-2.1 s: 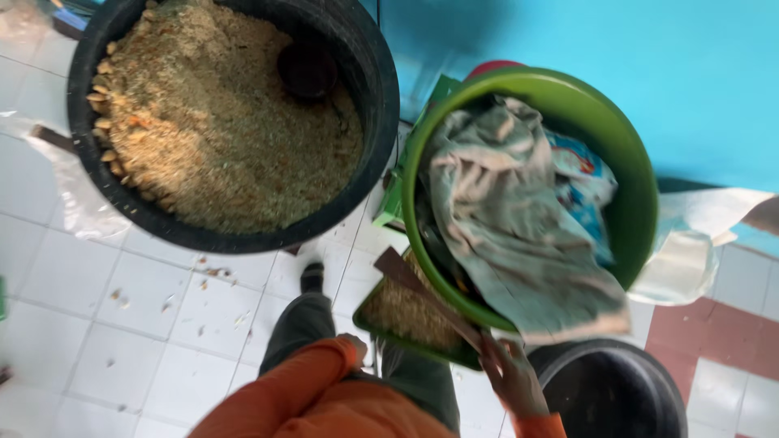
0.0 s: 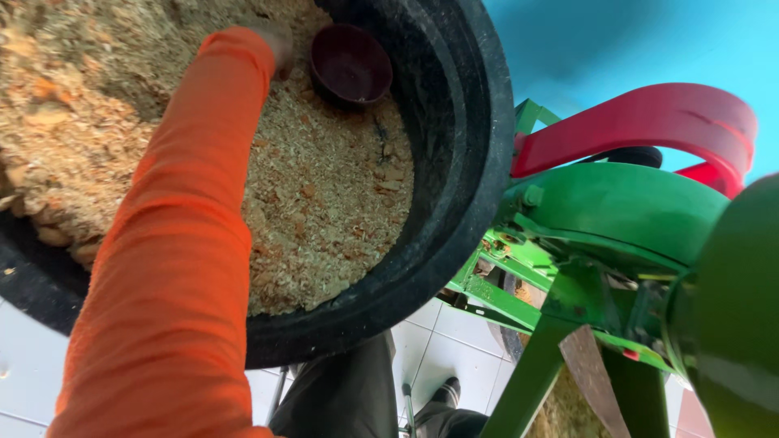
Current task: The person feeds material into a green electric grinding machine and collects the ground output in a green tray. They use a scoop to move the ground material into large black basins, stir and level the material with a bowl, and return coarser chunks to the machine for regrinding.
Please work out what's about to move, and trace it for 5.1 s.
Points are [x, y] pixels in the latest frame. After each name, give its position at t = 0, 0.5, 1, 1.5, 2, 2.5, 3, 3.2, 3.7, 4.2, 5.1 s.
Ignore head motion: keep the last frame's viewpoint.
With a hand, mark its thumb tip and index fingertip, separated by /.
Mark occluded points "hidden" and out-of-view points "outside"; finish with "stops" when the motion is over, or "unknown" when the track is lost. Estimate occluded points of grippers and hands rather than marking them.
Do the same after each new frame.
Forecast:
long wooden spatula: hidden hidden hidden [624, 400] [617, 428] outside outside outside outside outside outside
small white scrap of debris: hidden hidden [299, 41] [214, 231] hidden hidden hidden hidden hidden hidden hidden
left hand: [287, 55]/[276, 50] [289, 54]/[291, 42] [289, 36]/[304, 34] [204, 242]/[216, 218] [46, 401]/[46, 404] [263, 376]/[266, 366] outside outside [464, 429]/[475, 422] [459, 416]/[469, 411] [533, 345]/[537, 342]

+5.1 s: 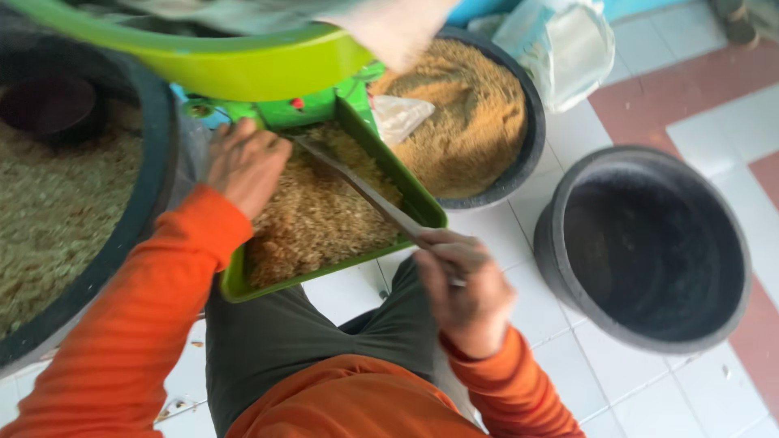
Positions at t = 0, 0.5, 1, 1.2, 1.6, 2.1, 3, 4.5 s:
long wooden spatula: [371, 197] [486, 205] [491, 159] [460, 145] [430, 133] hidden hidden hidden
left hand: [275, 158]/[280, 154] [331, 196]/[330, 180] [449, 206]/[437, 195] [445, 208]/[434, 197] [434, 219]/[434, 199] [434, 214]/[434, 196] [428, 217]/[428, 196] [424, 113]/[425, 114]
right hand: [422, 251]/[445, 246] [603, 248]/[616, 255] [537, 160]/[536, 168] [500, 137]/[498, 145] [441, 120]/[440, 123] [396, 110]/[386, 109] [376, 107]/[373, 111] [421, 108]/[415, 113]

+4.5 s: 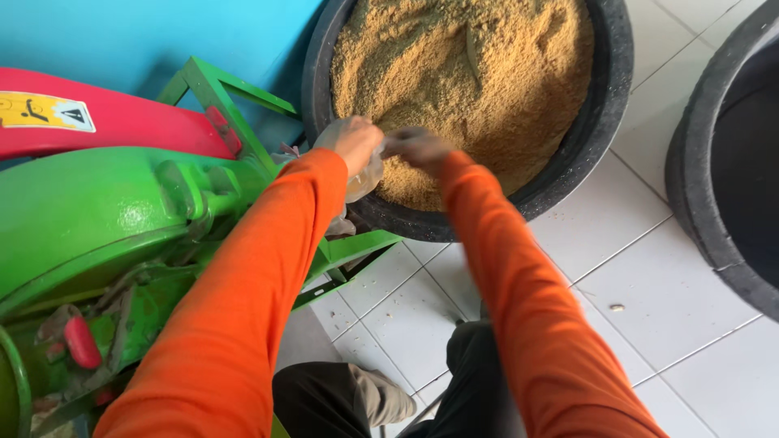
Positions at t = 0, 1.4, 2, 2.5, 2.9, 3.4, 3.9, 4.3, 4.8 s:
long wooden spatula: hidden [419, 189] [451, 155] [479, 123] [459, 117] [481, 139] [486, 137] hidden hidden
clear plastic spout sleeve: [363, 174] [357, 175] [358, 184] [365, 184] [331, 150] [374, 164] [383, 176] [380, 175] [377, 178]
left hand: [376, 145]/[381, 143] [369, 133]/[378, 121] [383, 151]/[390, 153] [378, 155]/[380, 158] [397, 149]/[403, 150] [382, 125]/[388, 129] [407, 137]/[414, 143] [412, 135]/[421, 142] [411, 137]/[414, 147]
right hand: [371, 138]/[373, 140] [438, 202]/[441, 188] [461, 136]/[479, 133] [478, 124]/[494, 136] [462, 144]/[487, 153] [510, 135]/[526, 129] [553, 103]/[559, 105] [416, 119]/[414, 122] [372, 145]/[365, 137]

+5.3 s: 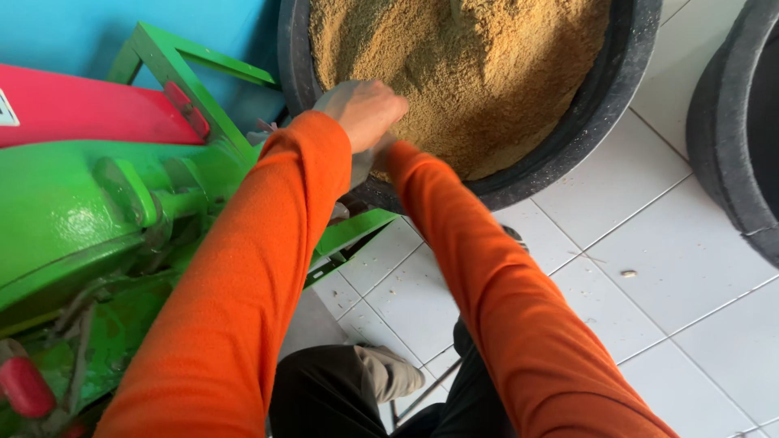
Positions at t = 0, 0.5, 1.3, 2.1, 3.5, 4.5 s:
long wooden spatula: hidden [409, 109] [467, 113] [436, 156] [484, 150] [533, 215]
clear plastic spout sleeve: [359, 162] [357, 155] [307, 132] hidden [321, 173] [321, 173]
left hand: [392, 112]/[397, 115] [398, 99]/[402, 103] [381, 125]/[390, 120] [422, 162]/[424, 132] outside outside
right hand: [360, 119]/[358, 127] [396, 99]/[399, 99] [528, 90]/[526, 83] [439, 160]/[434, 149] [513, 186]/[514, 171] [705, 309]/[709, 317]

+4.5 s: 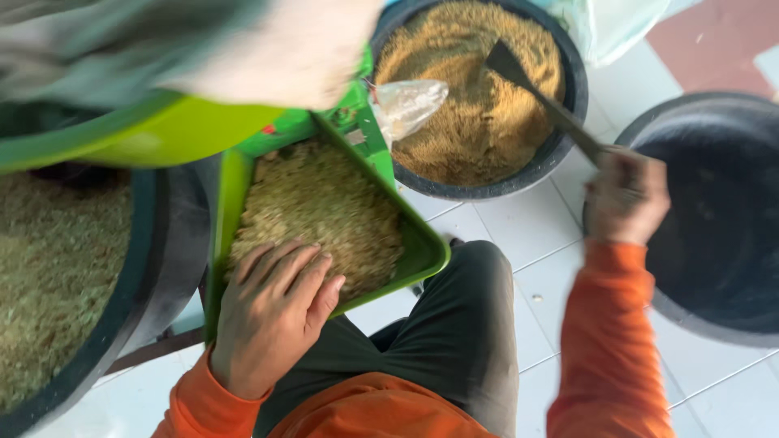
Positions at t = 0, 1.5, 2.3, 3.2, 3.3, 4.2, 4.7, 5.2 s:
long wooden spatula: [554, 109] [300, 254] [303, 253] [319, 244] [296, 251] [349, 234] [373, 237] [337, 246]
left hand: [333, 282]/[322, 259] [245, 270]/[246, 264] [258, 236]/[250, 243] [264, 272]/[265, 268] [264, 278]/[263, 271] [326, 255]/[329, 237] [264, 264]/[275, 257] [256, 270]/[271, 265]
right hand: [612, 155]/[613, 160] [324, 296]/[361, 278] [361, 299]/[395, 287] [355, 283]/[383, 282] [347, 288]/[376, 288] [441, 279]/[479, 280] [422, 269]/[460, 263] [392, 275]/[425, 273]

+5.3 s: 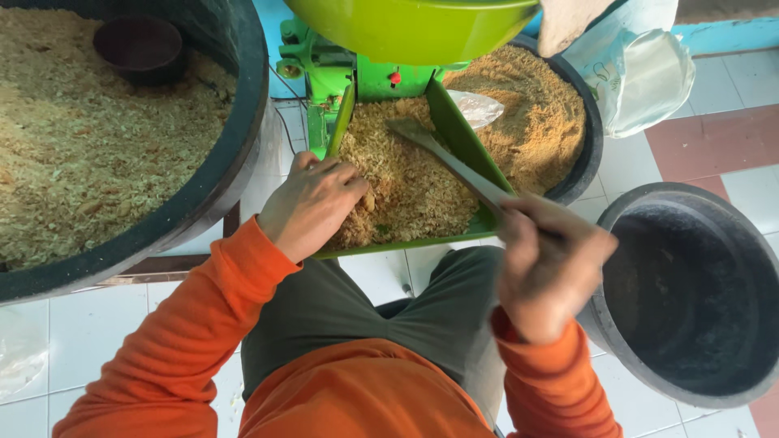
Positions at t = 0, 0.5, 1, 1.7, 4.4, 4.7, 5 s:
long wooden spatula: [467, 176] [425, 167] [450, 180] [480, 182] hidden [494, 164] [495, 183]
left hand: [343, 196]/[353, 196] [347, 192]/[363, 189] [381, 186]/[378, 194] [379, 152]/[375, 153] [154, 185]/[159, 178] [113, 169]/[115, 177] [137, 205]/[126, 191]
right hand: [516, 209]/[548, 215] [463, 204]/[487, 201] [524, 244]/[527, 246] [546, 224]/[563, 239] unknown

